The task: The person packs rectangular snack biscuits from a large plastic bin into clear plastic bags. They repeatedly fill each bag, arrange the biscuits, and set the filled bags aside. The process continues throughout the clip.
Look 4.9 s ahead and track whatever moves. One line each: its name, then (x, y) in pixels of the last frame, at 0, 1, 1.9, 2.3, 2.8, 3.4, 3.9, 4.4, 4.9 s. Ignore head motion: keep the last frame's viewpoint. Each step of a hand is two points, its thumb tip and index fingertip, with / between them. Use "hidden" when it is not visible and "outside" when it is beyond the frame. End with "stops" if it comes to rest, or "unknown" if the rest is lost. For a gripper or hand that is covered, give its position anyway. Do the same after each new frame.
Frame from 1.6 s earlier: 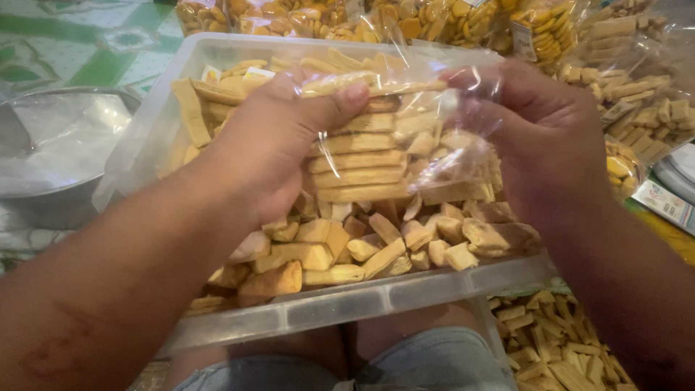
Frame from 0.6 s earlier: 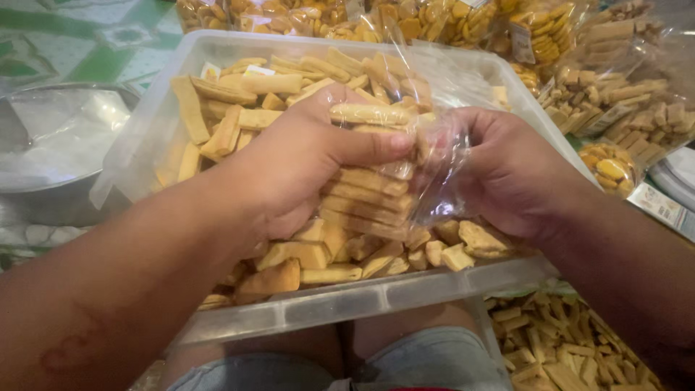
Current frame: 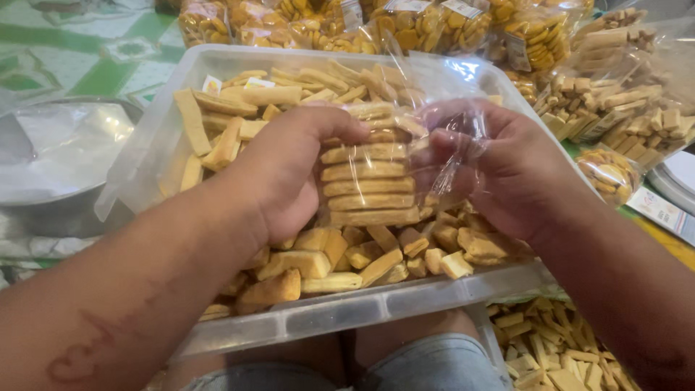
clear plastic bag of biscuits: (389, 163) (391, 168) (397, 169) (407, 167) (397, 172) (351, 160) (333, 133) (335, 128) (397, 172)
golden biscuit stick: hidden hidden hidden hidden hidden (464, 157) (425, 204) (502, 107) (444, 136)
left hand: (360, 127)/(367, 120) (366, 123)/(372, 121) (388, 143)/(384, 128) (391, 140)/(379, 127) (393, 146)/(385, 127) (357, 142)/(314, 82) (353, 99)/(294, 106) (329, 87)/(299, 93) (377, 131)/(365, 120)
right hand: (447, 133)/(433, 126) (423, 154)/(417, 138) (429, 150)/(428, 158) (436, 139)/(445, 159) (425, 142)/(417, 154) (487, 113)/(490, 133) (428, 206)/(425, 170) (538, 112)/(527, 94) (481, 158)/(481, 153)

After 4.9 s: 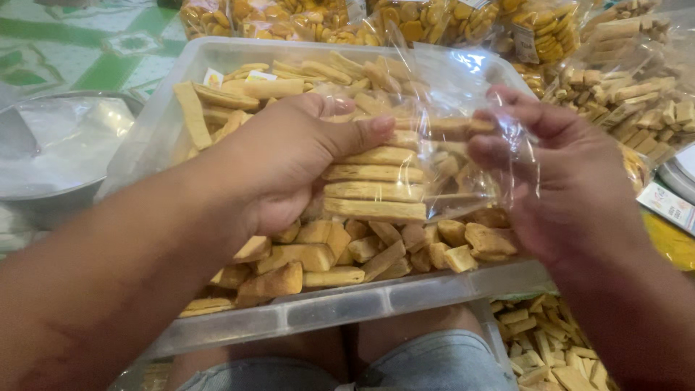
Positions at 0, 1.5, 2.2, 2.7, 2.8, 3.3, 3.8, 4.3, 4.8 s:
clear plastic bag of biscuits: (400, 165) (376, 139) (373, 127) (382, 127) (387, 128) (383, 143) (387, 152) (393, 157) (399, 156)
browned biscuit stick: hidden (514, 209) (525, 62) (430, 71) (418, 70) (363, 87) (360, 96) (370, 103) (376, 97)
left hand: (379, 122)/(367, 112) (342, 88)/(355, 102) (333, 79)/(347, 95) (353, 70)/(372, 82) (362, 65)/(380, 78) (368, 89)/(381, 101) (369, 99)/(389, 113) (383, 121)/(384, 110) (384, 110)/(392, 114)
right hand: (485, 149)/(485, 144) (509, 212)/(507, 198) (544, 55)/(537, 32) (481, 89)/(475, 73) (471, 84)/(458, 79) (462, 132)/(436, 129) (408, 140)/(409, 115) (417, 134)/(424, 124) (424, 128)/(435, 112)

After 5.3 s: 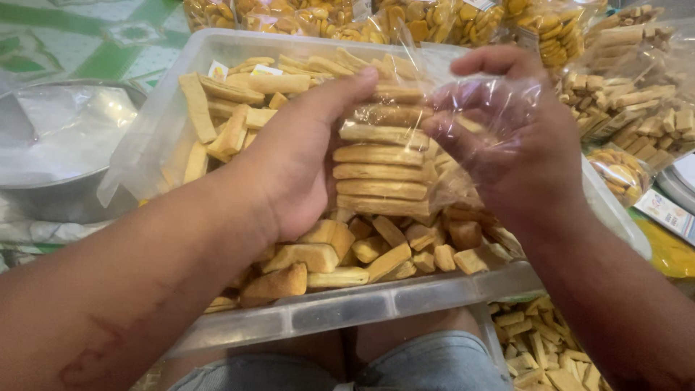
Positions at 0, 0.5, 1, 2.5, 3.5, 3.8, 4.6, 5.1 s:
clear plastic bag of biscuits: (402, 150) (408, 161) (414, 157) (357, 120) (362, 104) (385, 123) (388, 138) (407, 160)
browned biscuit stick: (387, 95) (392, 108) (385, 103) (319, 65) (319, 52) (349, 64) (371, 78) (392, 101)
pale biscuit stick: hidden hidden hidden hidden (487, 59) (437, 92) (417, 123) hidden
left hand: (370, 76)/(396, 97) (375, 102)/(398, 113) (401, 119)/(419, 138) (337, 80)/(348, 85) (343, 67)/(358, 82) (368, 85)/(375, 92) (395, 113)/(380, 74) (416, 132)/(414, 115)
right hand: (432, 129)/(454, 88) (423, 139)/(432, 111) (432, 123)/(452, 103) (442, 138)/(433, 149) (508, 60)/(511, 44) (474, 92)/(481, 77) (454, 117)/(459, 97) (436, 142)/(427, 91)

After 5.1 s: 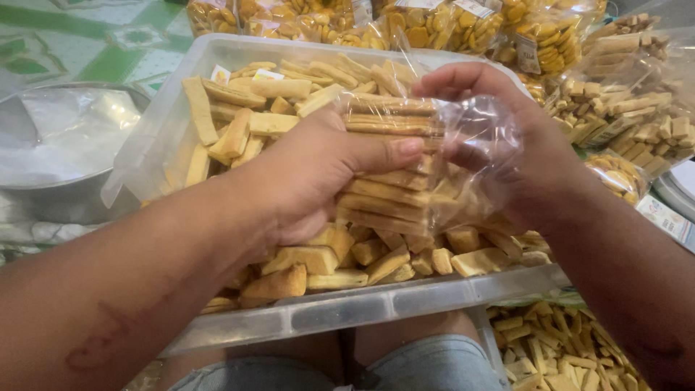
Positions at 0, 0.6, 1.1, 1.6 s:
clear plastic bag of biscuits: (406, 163) (407, 120) (404, 129) (416, 123)
left hand: (415, 136)/(413, 118) (379, 120)/(371, 105) (392, 127)/(396, 113) (375, 133)/(393, 116)
right hand: (435, 145)/(426, 95) (535, 54)/(471, 97) (443, 127)/(423, 129) (463, 110)/(441, 113)

